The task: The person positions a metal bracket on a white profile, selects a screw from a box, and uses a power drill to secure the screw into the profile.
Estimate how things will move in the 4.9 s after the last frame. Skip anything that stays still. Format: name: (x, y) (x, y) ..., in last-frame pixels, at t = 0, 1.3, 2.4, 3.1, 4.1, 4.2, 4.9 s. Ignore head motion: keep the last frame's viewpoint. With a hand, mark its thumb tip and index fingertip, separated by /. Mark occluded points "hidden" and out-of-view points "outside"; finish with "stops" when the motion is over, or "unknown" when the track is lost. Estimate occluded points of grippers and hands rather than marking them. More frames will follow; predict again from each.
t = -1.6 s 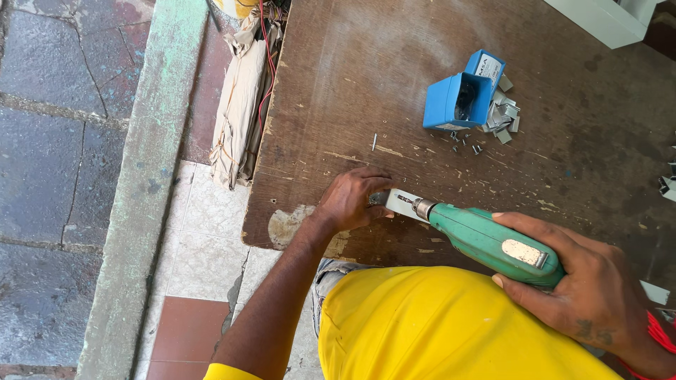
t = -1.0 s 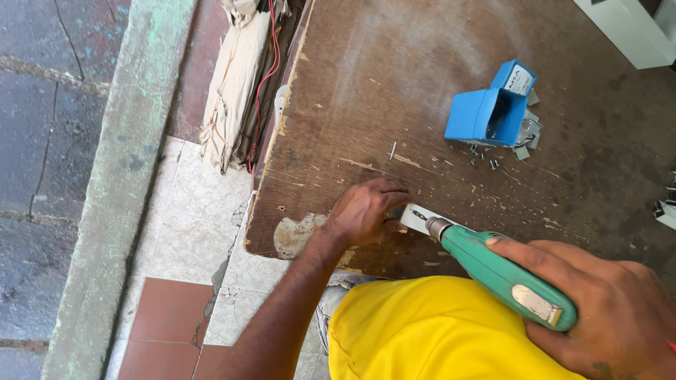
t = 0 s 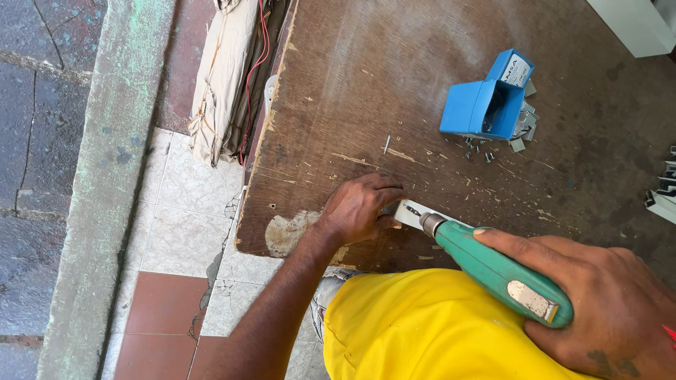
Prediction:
green power drill: (496, 268) (489, 270) (529, 298) (515, 286) (515, 282) (522, 282) (547, 185)
small metal bracket: (389, 209) (388, 210) (382, 203) (382, 202) (383, 204) (382, 202) (378, 199)
left hand: (398, 227)/(407, 196) (392, 225)/(404, 197) (388, 218)/(398, 190) stops
right hand: (525, 325)/(483, 229) (515, 321)/(474, 233) (553, 344)/(529, 279) (533, 334)/(533, 277) (528, 326)/(536, 275) (533, 322)/(536, 273) (568, 189)/(555, 180)

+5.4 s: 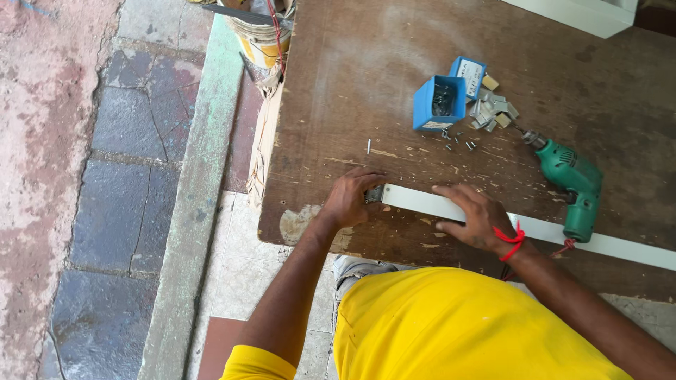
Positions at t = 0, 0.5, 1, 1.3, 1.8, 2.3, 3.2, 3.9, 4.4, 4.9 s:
long white profile: (528, 227) (532, 233) (494, 229) (497, 228) (498, 234) (503, 234) (501, 231) (521, 233) (517, 231) (533, 243)
left hand: (385, 204)/(388, 177) (388, 210)/(388, 179) (388, 205)/(387, 175) (389, 191)/(387, 173) (388, 181)/(383, 177) (394, 185)/(394, 162) (390, 183)/(388, 169) (390, 182)/(390, 169) (374, 193)/(371, 169) (386, 207)/(383, 173)
right hand: (443, 225)/(439, 189) (451, 222)/(443, 194) (457, 197)/(452, 207) (459, 202)/(454, 205) (455, 203)/(454, 202) (454, 202)/(453, 202) (457, 202)/(456, 200) (456, 203)/(455, 200) (451, 210)/(444, 193) (445, 226)/(442, 192)

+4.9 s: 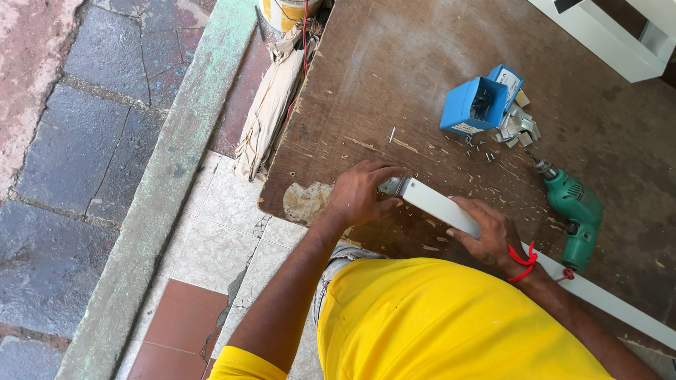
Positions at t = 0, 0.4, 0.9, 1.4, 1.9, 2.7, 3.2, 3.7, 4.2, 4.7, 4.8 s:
green power drill: (576, 206) (576, 206) (576, 206) (576, 206) (576, 206) (576, 206) (575, 205) (587, 205) (568, 288) (544, 283) (544, 284)
long white profile: (539, 262) (539, 262) (536, 262) (531, 258) (559, 254) stops
small screw: hidden hidden hidden hidden (481, 144) (436, 217) (392, 204) (388, 202) (406, 196) (427, 188) (428, 189)
left hand: (397, 202)/(402, 168) (396, 200)/(403, 174) (395, 204)/(405, 176) (393, 207)/(405, 177) (397, 202)/(403, 171) (431, 214)/(433, 214) (390, 209)/(393, 208) (385, 205)/(387, 202) (409, 183)/(416, 186) (415, 182)/(426, 186) (416, 182)/(427, 185)
right hand: (450, 232)/(454, 198) (447, 232)/(450, 198) (445, 232)/(447, 197) (440, 231)/(444, 198) (482, 148)/(485, 141) (441, 224)/(446, 217) (557, 217)/(596, 193) (591, 233)/(609, 210) (581, 327)/(581, 260) (549, 325)/(554, 263) (550, 326)/(556, 263)

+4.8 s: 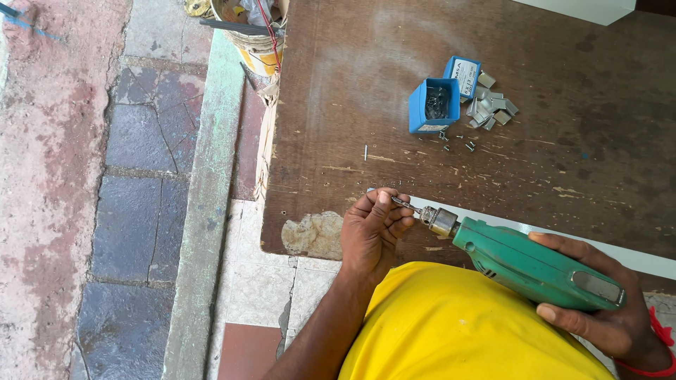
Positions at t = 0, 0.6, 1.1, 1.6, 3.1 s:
green power drill: (533, 265) (533, 249) (478, 237) (464, 234) (434, 226)
small screw: (393, 197) (398, 180) (386, 198) (382, 198) (374, 192)
left hand: (380, 194)/(392, 194) (383, 216)/(381, 178) (386, 212)/(387, 183) (387, 213)/(388, 183) (382, 210)/(386, 181)
right hand: (545, 308)/(542, 242) (546, 292)/(545, 227) (492, 278)/(478, 212) (475, 271)/(459, 206) (454, 258)/(422, 195)

